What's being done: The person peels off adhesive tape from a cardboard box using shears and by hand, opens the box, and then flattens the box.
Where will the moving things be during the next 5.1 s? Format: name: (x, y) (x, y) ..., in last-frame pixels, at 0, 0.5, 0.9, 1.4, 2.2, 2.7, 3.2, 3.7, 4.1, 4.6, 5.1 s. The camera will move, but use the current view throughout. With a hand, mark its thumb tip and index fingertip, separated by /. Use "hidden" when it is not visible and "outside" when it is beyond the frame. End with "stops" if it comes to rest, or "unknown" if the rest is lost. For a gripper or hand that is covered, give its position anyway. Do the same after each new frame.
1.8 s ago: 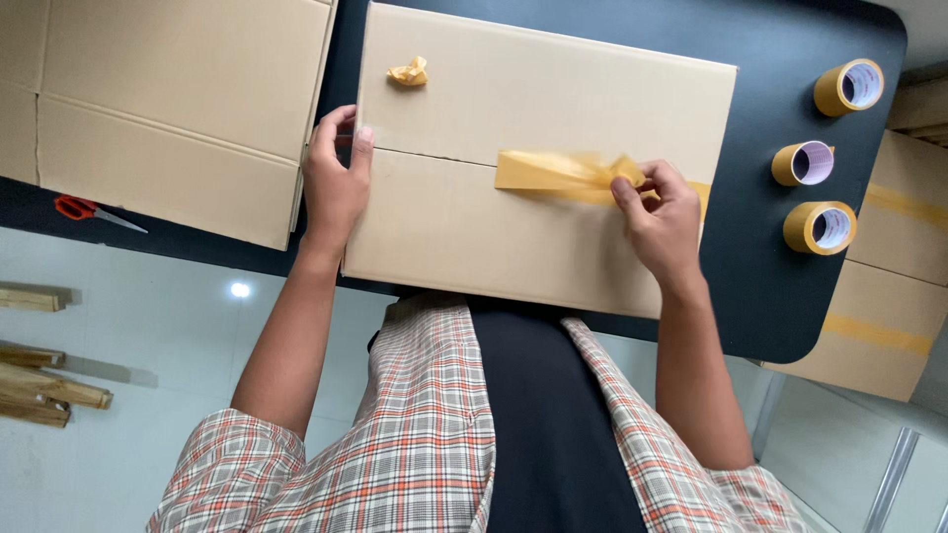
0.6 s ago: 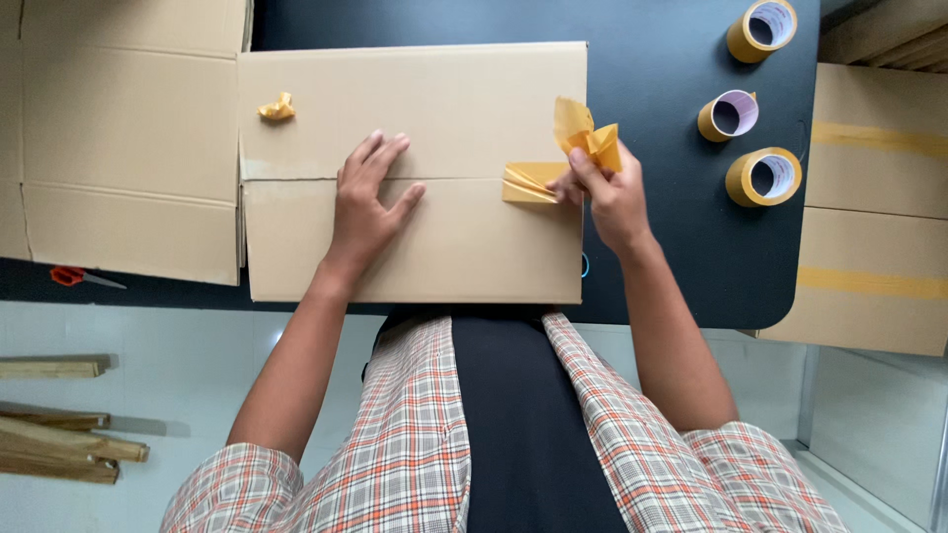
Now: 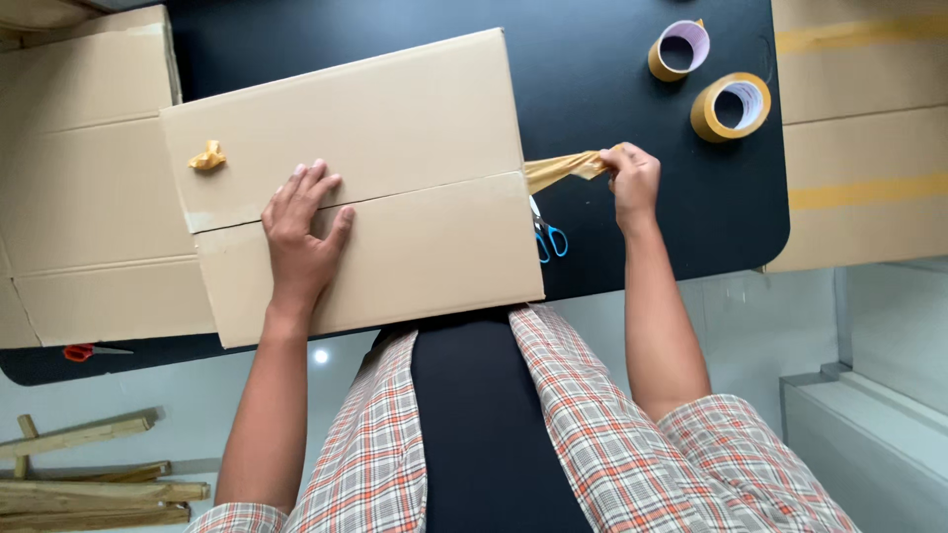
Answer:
cardboard box: (355, 192) (352, 179) (341, 247) (341, 247) (341, 247) (331, 186) (416, 211) (410, 213) (340, 218) (301, 213) (271, 244)
long strip of yellow tape: (570, 167) (689, 203) (617, 193) (404, 269) (569, 199) (547, 180) (699, 138) hidden hidden hidden (521, 305)
small crumpled tape wad: (207, 157) (201, 151) (266, 218) hidden hidden hidden hidden hidden hidden hidden hidden
left hand: (354, 209)/(338, 179) (204, 170)/(184, 139) (287, 177)/(246, 166) (437, 234)/(427, 213) (299, 206)/(278, 158) (193, 148)/(148, 82) (336, 207)/(277, 174) (335, 242)/(285, 210) (258, 245)/(227, 208) (204, 188)/(202, 109) (181, 191)/(174, 145)
right hand: (603, 151)/(603, 163) (700, 176)/(719, 178) (611, 149)/(662, 129) (500, 263)/(448, 216) (584, 157)/(533, 181) (548, 138)/(550, 161) (708, 117)/(739, 111) (626, 151)/(589, 113) (564, 193)/(534, 95) (533, 106)/(497, 121) (497, 213)/(493, 139)

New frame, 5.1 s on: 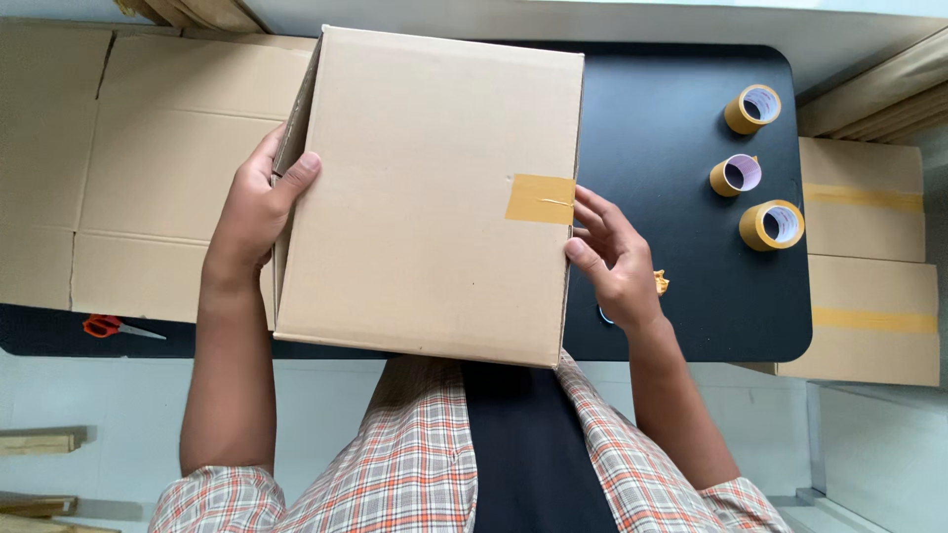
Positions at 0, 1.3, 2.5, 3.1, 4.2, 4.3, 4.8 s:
blue-handled scissors: (604, 314) (604, 243) (609, 262) (614, 237) (601, 258) (603, 257) (611, 287)
left hand: (315, 155)/(310, 122) (497, 169)/(530, 126) (495, 162)/(529, 110) (492, 151)/(528, 102) (554, 208)/(562, 195) (558, 206)/(556, 194) (624, 225)/(595, 214)
right hand: (573, 243)/(574, 189) (589, 266)/(591, 260) (626, 263)/(590, 325) (636, 224)/(590, 296) (601, 276)/(625, 268) (606, 271)/(626, 266) (597, 248)/(616, 247)

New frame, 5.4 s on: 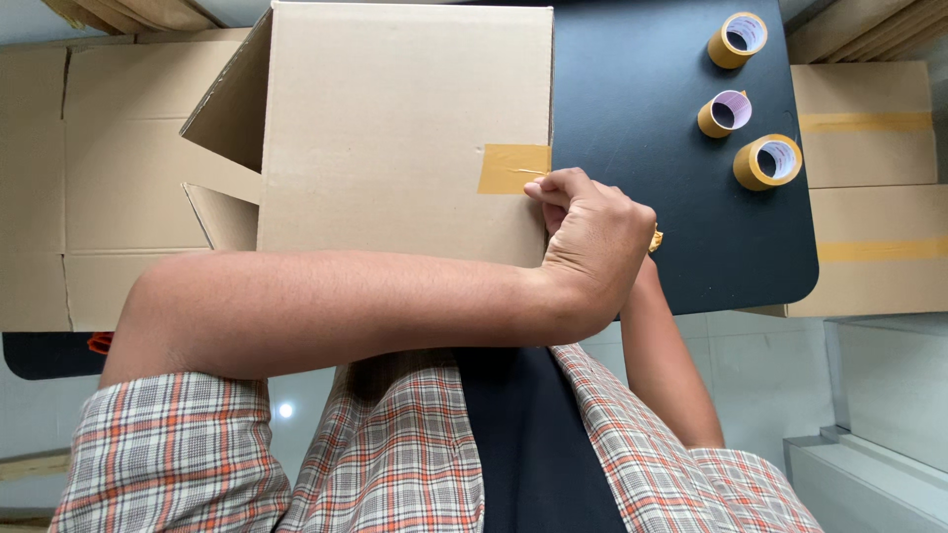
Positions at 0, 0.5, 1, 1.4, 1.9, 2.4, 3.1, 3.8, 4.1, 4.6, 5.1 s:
cardboard box: (403, 175) (403, 175) (403, 175) (403, 175) (372, 179) (376, 176) (384, 177) (425, 168) (416, 167) (406, 174) (412, 174)
left hand: (548, 203)/(564, 203) (570, 177)/(582, 189) (515, 118)/(521, 117) (496, 116)/(532, 78) (492, 118)/(530, 81) (492, 133)/(530, 123) (477, 144)/(521, 130) (526, 127)/(559, 114) (523, 123)/(554, 111) (500, 112)/(562, 86) (503, 119)/(544, 97)
right hand: (574, 209)/(587, 191) (584, 165)/(591, 152) (543, 181)/(550, 175) (553, 178)/(577, 191) (541, 177)/(552, 187) (532, 199)/(558, 195) (524, 175)/(529, 166) (569, 144)/(557, 149) (559, 139)/(560, 139) (579, 125)/(579, 128) (561, 154)/(563, 131)

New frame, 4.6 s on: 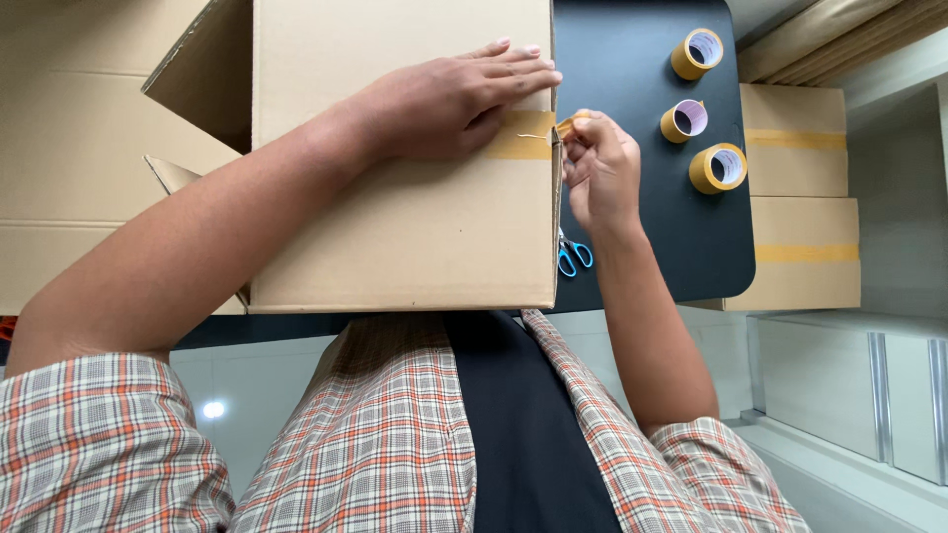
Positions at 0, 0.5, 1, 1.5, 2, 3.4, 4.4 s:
cardboard box: (400, 151) (399, 155) (423, 152) (413, 155) (408, 157) (408, 167) (414, 155)
left hand: (498, 107)/(559, 81) (502, 114)/(541, 92) (545, 124)/(581, 99) (540, 116)/(571, 93) (535, 123)/(566, 97) (523, 114)/(581, 108) (529, 104)/(574, 77)
right hand: (578, 122)/(577, 126) (558, 148)/(560, 126) (588, 139)/(583, 120) (583, 131)/(585, 136) (583, 117)/(577, 122) (584, 148)/(602, 58) (578, 96)/(569, 96)

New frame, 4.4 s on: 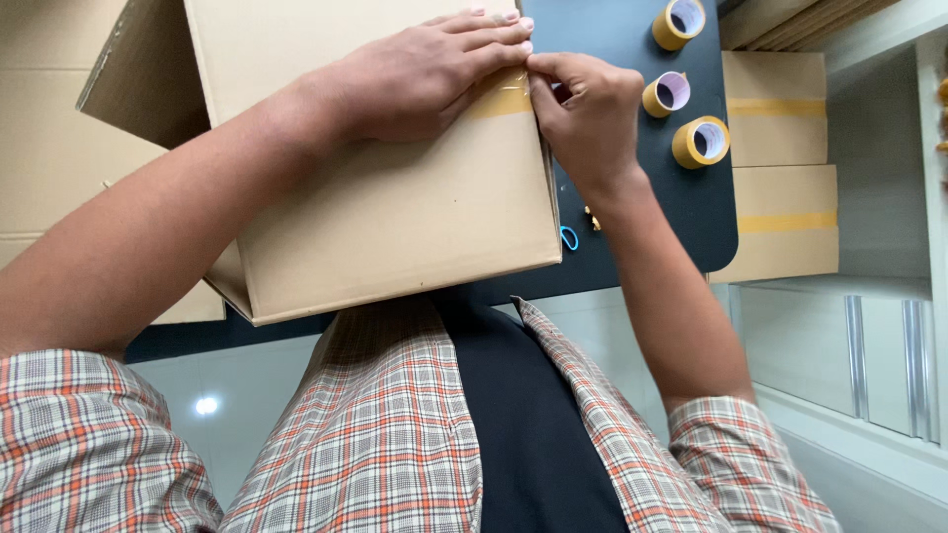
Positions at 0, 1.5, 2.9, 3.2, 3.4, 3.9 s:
cardboard box: (373, 141) (413, 123) (412, 141) (382, 127) (355, 114) (278, 146)
short piece of yellow tape: (501, 96) (536, 82) (519, 117) (740, 148) (601, 198) hidden
left hand: (485, 81)/(529, 51) (541, 9)/outside (521, 62)/(504, 21) unknown
right hand: (534, 69)/(525, 70) (608, 33)/(605, 42) (548, 126)/(533, 100) (795, 159)/(769, 142) (622, 127)/(589, 158) (459, 230)/(460, 248)

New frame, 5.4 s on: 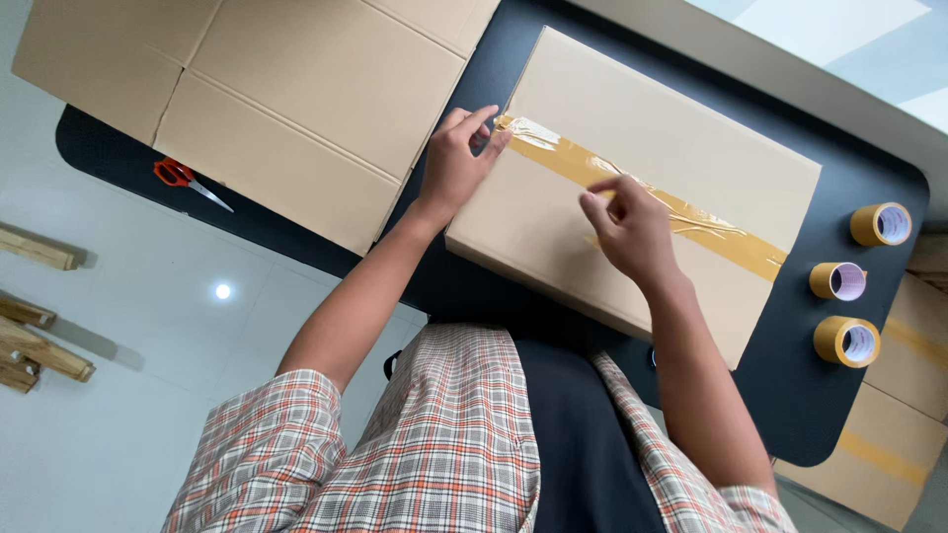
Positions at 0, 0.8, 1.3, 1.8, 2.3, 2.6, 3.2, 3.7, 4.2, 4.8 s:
cardboard box: (634, 195) (457, 162) stops
blue-handled scissors: (653, 357) (653, 357) (653, 357) (653, 357) (653, 357) (653, 357) (653, 357) (653, 357) (573, 288) (633, 273)
short piece of yellow tape: hidden hidden (594, 263) (646, 299) (602, 286) (618, 271) hidden hidden (683, 256) (683, 256)
left hand: (508, 136)/(496, 111) (485, 140)/(491, 139) (505, 167)/(509, 146) (613, 293)/(630, 245) (598, 297)/(598, 304) (600, 280)/(601, 281) (605, 289)/(624, 271) (573, 286)/(591, 285) (553, 180)/(573, 165) (564, 184)/(582, 170)
right hand: (585, 200)/(595, 190) (513, 155)/(516, 140) (608, 213)/(596, 234) (670, 268)/(654, 278) (604, 280)/(598, 282) (640, 273)/(636, 272) (607, 280)/(613, 296) (634, 279)/(625, 274) (539, 306)/(578, 283) (594, 282)/(579, 278)

